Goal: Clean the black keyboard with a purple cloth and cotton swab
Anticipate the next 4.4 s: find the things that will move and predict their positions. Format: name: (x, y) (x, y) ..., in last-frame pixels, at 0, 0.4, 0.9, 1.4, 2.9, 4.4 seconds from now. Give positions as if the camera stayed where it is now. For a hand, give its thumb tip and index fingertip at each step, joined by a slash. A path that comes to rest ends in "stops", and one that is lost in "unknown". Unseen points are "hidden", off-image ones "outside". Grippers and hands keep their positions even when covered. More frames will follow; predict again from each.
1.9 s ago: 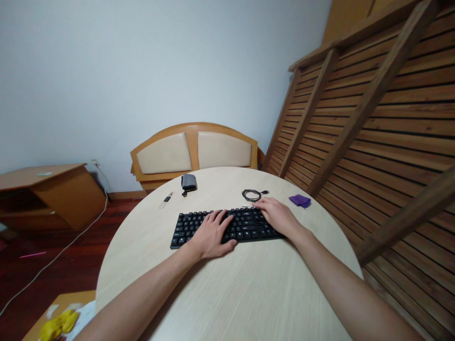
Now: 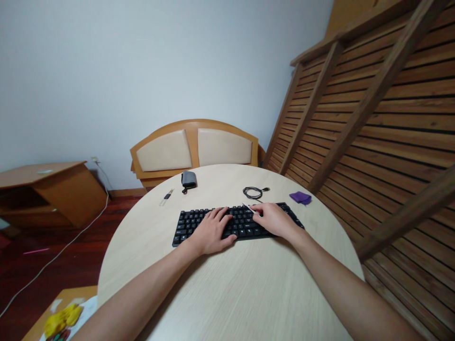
long white cleaning swab: (259, 217) (257, 216) (257, 215) (257, 217) (258, 220) (252, 225)
right hand: (256, 214)/(246, 210) (253, 216)/(246, 211) (257, 214)/(249, 209) (260, 222)/(246, 210) (258, 222)/(249, 216) (253, 227)/(246, 223)

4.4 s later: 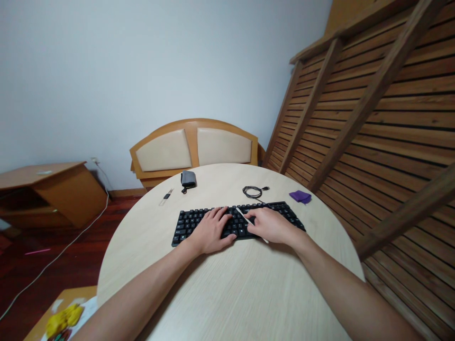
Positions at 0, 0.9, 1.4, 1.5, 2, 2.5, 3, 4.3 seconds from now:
long white cleaning swab: (252, 224) (259, 225) (263, 227) (263, 227) (263, 226) (258, 227) (262, 231) (254, 230)
right hand: (252, 226)/(246, 223) (258, 227)/(251, 223) (262, 229)/(256, 223) (263, 229)/(256, 223) (263, 228)/(255, 221) (259, 228)/(251, 223) (263, 234)/(255, 229) (253, 230)/(246, 224)

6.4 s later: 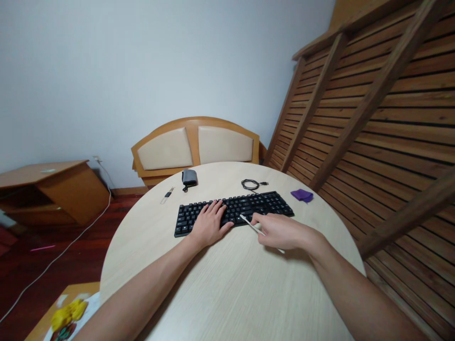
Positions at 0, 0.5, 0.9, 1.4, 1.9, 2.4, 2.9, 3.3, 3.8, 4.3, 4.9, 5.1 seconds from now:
long white cleaning swab: (262, 234) (270, 227) (264, 227) (255, 231) (250, 231) (248, 240) (247, 240) (247, 238) (247, 234) (243, 228) stops
right hand: (265, 236)/(255, 229) (272, 233)/(260, 224) (264, 234)/(254, 225) (258, 235)/(247, 229) (251, 233)/(239, 224) (250, 246)/(230, 220) (249, 244)/(230, 220) (248, 239)/(231, 220) (247, 234)/(234, 219) (243, 229)/(234, 217) (238, 229)/(232, 217) (238, 229)/(232, 217)

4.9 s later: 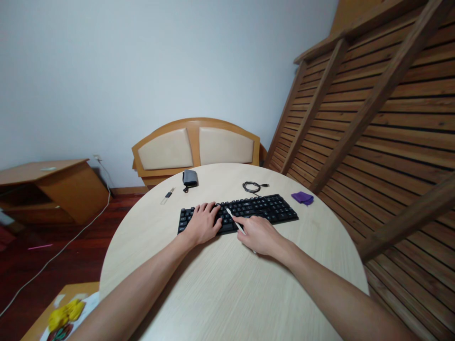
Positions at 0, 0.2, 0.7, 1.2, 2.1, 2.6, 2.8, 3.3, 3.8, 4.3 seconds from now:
black keyboard: (237, 215) (239, 216) (240, 217) (240, 216) (241, 216) (240, 217) (241, 216) (240, 216) (246, 218) (245, 219)
long white cleaning swab: (241, 230) (240, 230) (239, 226) (237, 225) (243, 223) (243, 223) (249, 227) (252, 226) (244, 223) (240, 220)
left hand: (221, 219)/(220, 207) (222, 220)/(221, 208) (223, 221)/(222, 209) (223, 220)/(223, 209) (223, 220)/(222, 209) (223, 220)/(222, 208) (223, 220)/(222, 209) (223, 220)/(222, 209) (229, 226)/(225, 212) (219, 245)/(218, 208)
right hand: (239, 231)/(233, 218) (238, 230)/(232, 218) (238, 227)/(233, 218) (235, 226)/(230, 217) (241, 222)/(235, 215) (243, 225)/(237, 217) (247, 228)/(242, 221) (251, 228)/(245, 221) (240, 220)/(236, 214) (237, 218)/(232, 211)

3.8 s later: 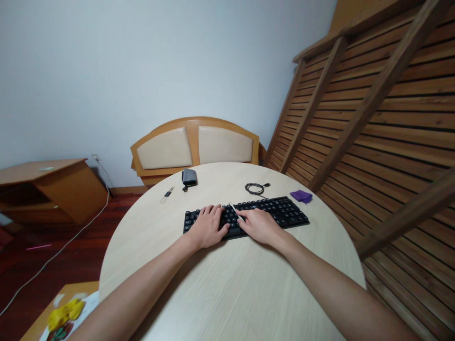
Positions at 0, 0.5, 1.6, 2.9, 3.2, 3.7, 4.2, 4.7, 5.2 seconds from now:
long white cleaning swab: (244, 222) (240, 219) (237, 225) (260, 235) (262, 238) (258, 240) (247, 238) (239, 234) (236, 230)
left hand: (229, 225)/(225, 211) (219, 243)/(218, 207) stops
right hand: (240, 219)/(236, 212) (237, 217)/(232, 210) (238, 227)/(231, 220) (263, 240)/(250, 234) (267, 244)/(252, 237) (263, 246)/(248, 238) (248, 240)/(239, 233) (238, 234)/(233, 226) (233, 230)/(226, 221)

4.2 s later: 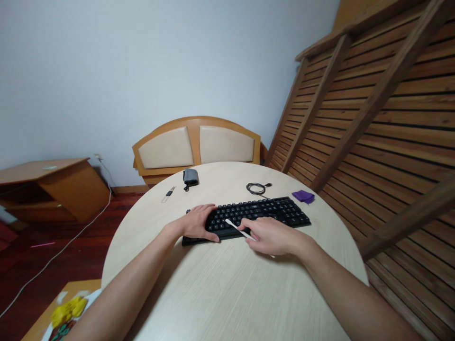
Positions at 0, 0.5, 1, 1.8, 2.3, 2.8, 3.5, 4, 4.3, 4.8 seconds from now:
long white cleaning swab: (249, 238) (240, 233) (238, 230) (231, 223) (233, 222) (240, 228) (226, 222) (223, 227) (229, 230) (236, 240)
right hand: (250, 240)/(241, 232) (239, 234)/(234, 226) (234, 230)/(227, 220) (229, 225)/(224, 216) (231, 220)/(226, 214) (239, 229)/(234, 223) (223, 221)/(220, 220) (222, 228)/(221, 232) (228, 232)/(222, 227) (236, 243)/(230, 237)

